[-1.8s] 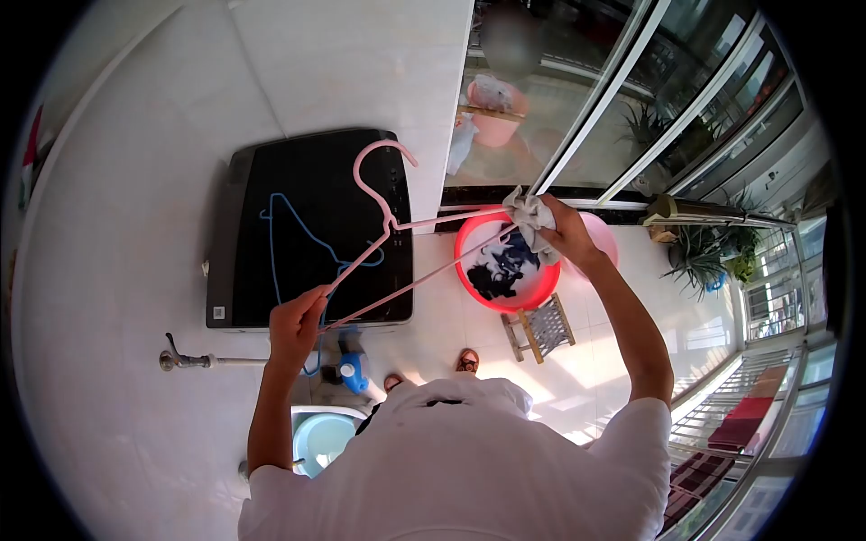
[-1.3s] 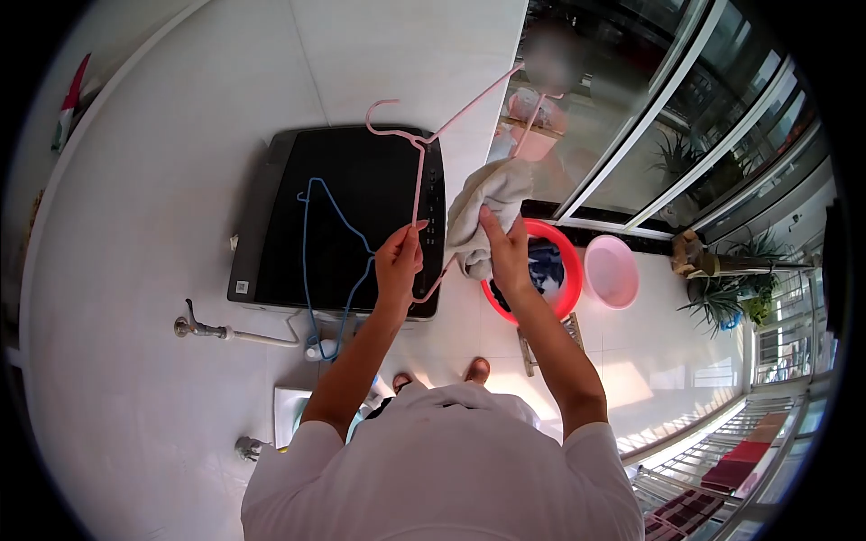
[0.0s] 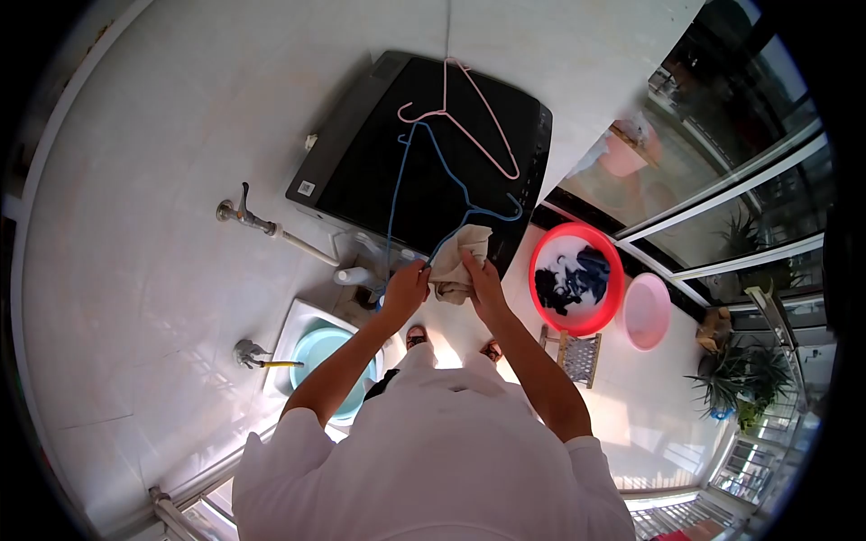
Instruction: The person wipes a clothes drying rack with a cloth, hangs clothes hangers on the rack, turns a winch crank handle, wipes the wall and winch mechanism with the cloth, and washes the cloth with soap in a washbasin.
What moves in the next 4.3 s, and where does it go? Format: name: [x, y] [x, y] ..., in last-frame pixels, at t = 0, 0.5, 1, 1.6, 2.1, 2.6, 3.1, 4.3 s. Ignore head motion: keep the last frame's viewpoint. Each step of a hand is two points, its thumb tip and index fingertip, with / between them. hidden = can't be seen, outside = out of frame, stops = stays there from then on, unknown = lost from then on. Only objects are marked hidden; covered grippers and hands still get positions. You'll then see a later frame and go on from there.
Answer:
blue clothes hanger: [436, 206] [412, 262] [452, 263] [454, 277] [451, 269] [442, 289] [459, 266] [522, 304]
light grey cloth: [457, 262] [455, 281] [526, 305] [531, 297] [533, 295] [553, 289] [484, 263] [530, 243]
left hand: [429, 274]/[427, 273] [408, 241]/[409, 217] [389, 247]/[381, 253] [386, 278]/[380, 285] [394, 271]/[394, 263] [466, 287]/[485, 265] [485, 245]/[474, 255] [529, 275]/[516, 267]
right hand: [465, 251]/[460, 250] [451, 287]/[452, 268] [526, 317]/[531, 302] [535, 312]/[536, 295] [540, 310]/[540, 294] [564, 302]/[564, 285] [495, 279]/[493, 252] [538, 252]/[538, 232]

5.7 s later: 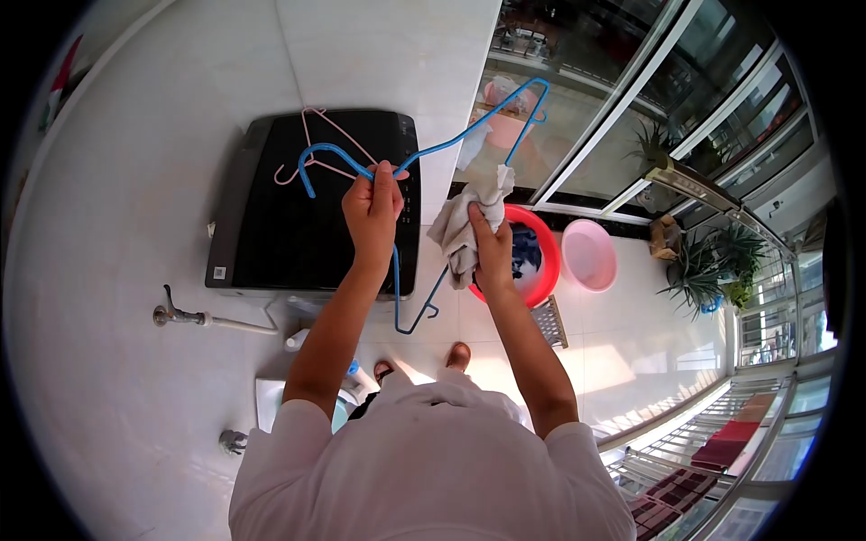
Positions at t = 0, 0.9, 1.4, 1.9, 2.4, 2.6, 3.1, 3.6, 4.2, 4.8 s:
blue clothes hanger: [433, 189] [460, 202] [487, 288] [421, 322] [413, 332] [415, 332] [425, 262] [438, 195] [452, 199] [399, 153]
light grey cloth: [468, 225] [527, 226] [538, 233] [454, 276] [431, 283] [432, 284] [504, 232] [494, 222] [508, 228] [426, 277]
left hand: [384, 163]/[403, 179] [401, 192]/[410, 198] [432, 266]/[425, 274] [389, 304]/[377, 304] [378, 311]/[366, 315] [381, 313]/[368, 317] [376, 278]/[371, 286] [447, 273]/[441, 267] [383, 162]/[422, 141] [330, 133]/[376, 122]
right hand: [474, 207]/[471, 199] [542, 200]/[516, 198] [542, 217]/[543, 207] [445, 285]/[449, 277] [423, 300]/[440, 292] [426, 300]/[445, 293] [518, 203]/[507, 204] [486, 217]/[489, 203] [500, 212]/[500, 208] [453, 287]/[452, 247]

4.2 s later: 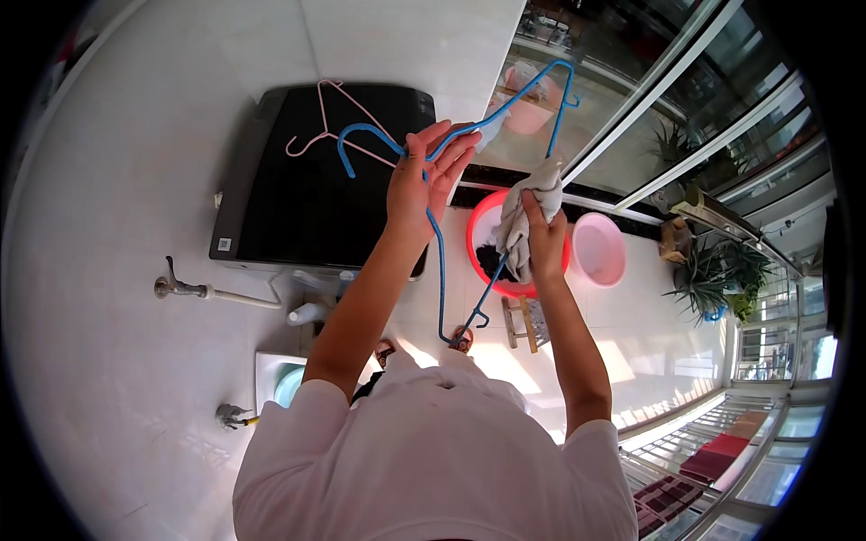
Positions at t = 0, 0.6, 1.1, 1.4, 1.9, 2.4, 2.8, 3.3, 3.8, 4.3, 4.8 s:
pink clothes hanger: [344, 124] [344, 124] [344, 124] [344, 124] [347, 109] [338, 108] [525, 155] [700, 374] [723, 430] [755, 382] [780, 344]
blue clothes hanger: [474, 183] [420, 129] [430, 167] [396, 179] [273, 198] [226, 150] [400, 128] [608, 322] [667, 341] [738, 335] [769, 311]
light grey cloth: [528, 216] [440, 262] [484, 244] [528, 256] [406, 168] [397, 171] [549, 262] [645, 423] [673, 461] [723, 411] [757, 372]
left hand: [404, 138]/[447, 119] [350, 103]/[400, 95] [363, 138]/[406, 155] [323, 166]/[355, 163] [221, 195]/[246, 182] [184, 144]/[200, 132] [402, 91]/[415, 99] [626, 318]/[616, 317] [688, 341]/[682, 335] [751, 322]/[748, 321] [783, 308]/[781, 305]
right hand: [522, 200]/[521, 195] [466, 273]/[470, 232] [485, 260]/[494, 225] [532, 245]/[527, 240] [414, 175]/[418, 155] [410, 176]/[415, 168] [551, 276]/[563, 270] [639, 430]/[643, 436] [668, 466]/[669, 470] [720, 413]/[720, 419] [755, 376]/[756, 379]

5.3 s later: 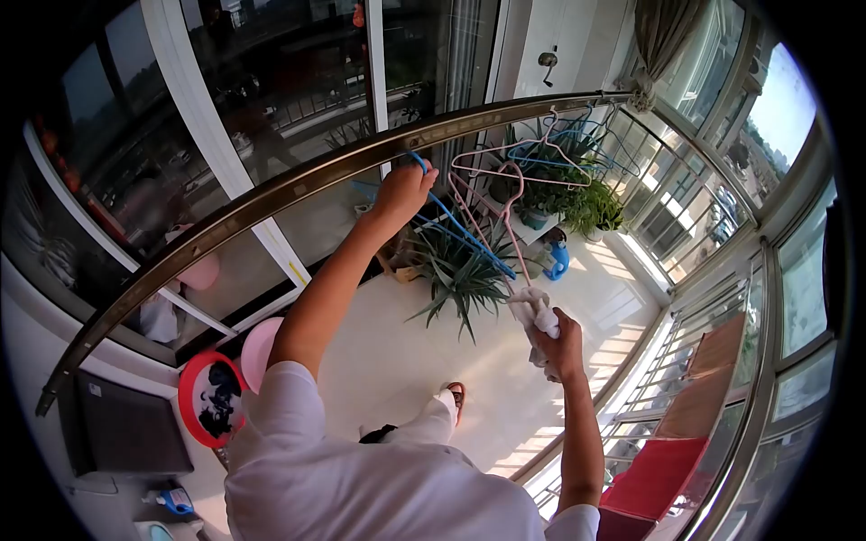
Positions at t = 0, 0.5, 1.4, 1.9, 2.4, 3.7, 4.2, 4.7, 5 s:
pink clothes hanger: [494, 227] [506, 162] [458, 161] [481, 215] stops
blue clothes hanger: [444, 219] [426, 207] [458, 199] stops
light grey cloth: [534, 318] [553, 235] [505, 205] [611, 219] [623, 198] [616, 170] [611, 165] [617, 172] [618, 170]
metal winch crank handle: [548, 76] [548, 76] [548, 76] [548, 76] [548, 76] [561, 51] [558, 53] [550, 56] [543, 75]
bronze drying rack rail: [332, 165] [332, 165] [332, 165] [332, 165] [332, 165] [557, 110] [546, 136] [477, 147] [450, 133]
left hand: [432, 175]/[425, 180] [417, 153]/[416, 160] [461, 190]/[450, 181] [624, 225]/[605, 222] [622, 192]/[616, 192] [617, 167]/[609, 171] [612, 160]/[605, 165] [618, 167]/[611, 173] [619, 164]/[612, 171]
right hand: [532, 330]/[544, 327] [556, 243]/[561, 233] [516, 219]/[516, 205] [618, 230]/[617, 215] [657, 181]/[655, 174] [552, 43]/[553, 47] [547, 47]/[545, 51] [551, 44]/[550, 46] [536, 81]/[536, 87]

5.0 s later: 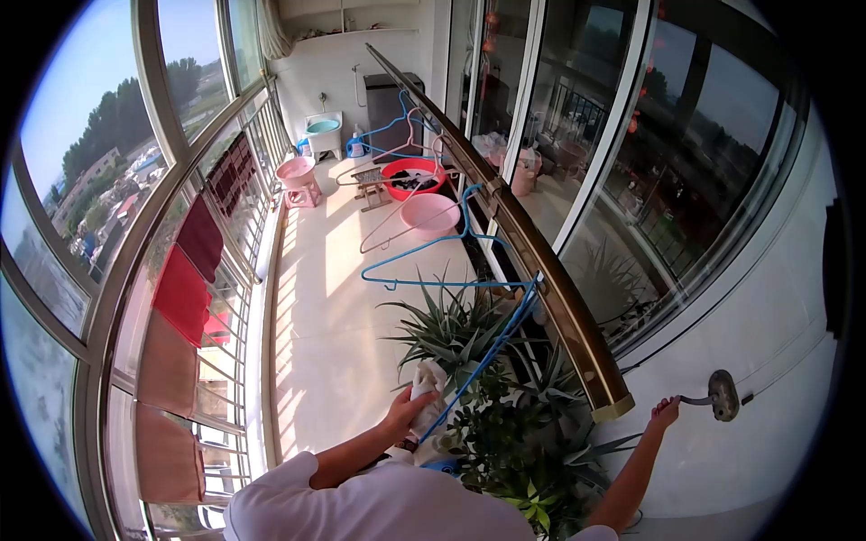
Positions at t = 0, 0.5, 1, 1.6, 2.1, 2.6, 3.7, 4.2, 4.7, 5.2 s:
light grey cloth: [428, 395] [427, 406] [440, 413] [459, 416] [460, 420] [455, 408] [474, 374] [587, 367] [585, 384] [552, 371]
metal winch crank handle: [693, 400] [698, 388] [697, 390] [709, 420] [722, 427] [741, 416] [720, 374] [706, 380] [696, 398] [705, 419]
bronze drying rack rail: [474, 165] [501, 157] [547, 104] outside hidden hidden hidden hidden hidden hidden
left hand: [434, 394]/[433, 389] [430, 394]/[428, 386] [439, 402]/[440, 392] [461, 410]/[460, 395] [463, 416]/[463, 401] [455, 403]/[455, 390] [479, 369]/[475, 358] [591, 366]/[588, 353] [588, 380]/[586, 367] [555, 364]/[553, 353]
right hand: [680, 395]/[671, 398] [684, 368]/[675, 369] [681, 371]/[672, 374] [699, 434]/[689, 438] [722, 435]/[714, 438] [749, 421]/[739, 423] [719, 350]/[708, 352] [699, 365]/[689, 367] [679, 392]/[669, 396] [690, 431]/[680, 438]

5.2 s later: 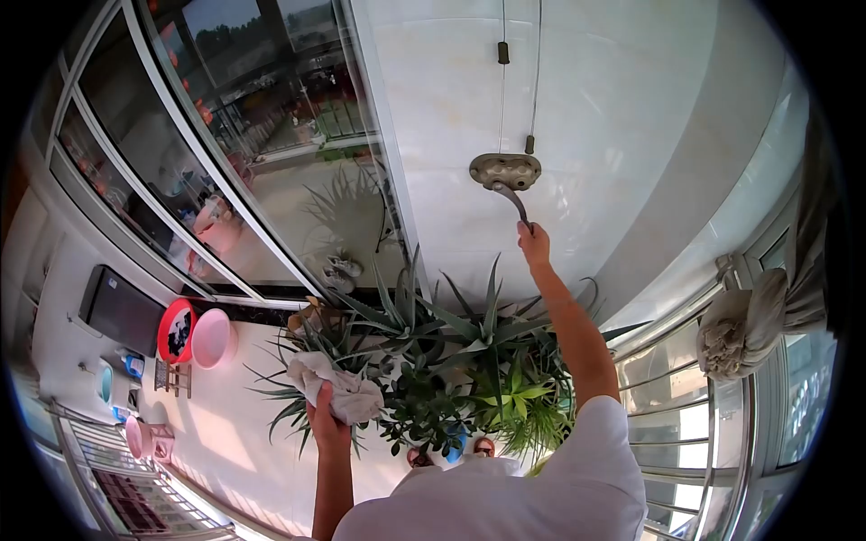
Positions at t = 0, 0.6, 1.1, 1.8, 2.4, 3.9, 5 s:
light grey cloth: [337, 388] [325, 394] [318, 397] [292, 400] [428, 38] [574, 92] [499, 170]
metal winch crank handle: [516, 202] [516, 158] [500, 206] [492, 217] stops
left hand: [326, 387]/[322, 373] [314, 391]/[312, 378] [308, 395]/[306, 383] [270, 398]/[284, 384] [361, 352]/[379, 319] [430, 39]/[414, 4] [440, 39]/[430, 9]
right hand: [519, 221]/[520, 235] [537, 142]/[532, 157] [492, 228]/[494, 238] [428, 305]/[444, 274] [448, 77]/[429, 34] [575, 105]/[579, 104] [493, 186]/[482, 182]

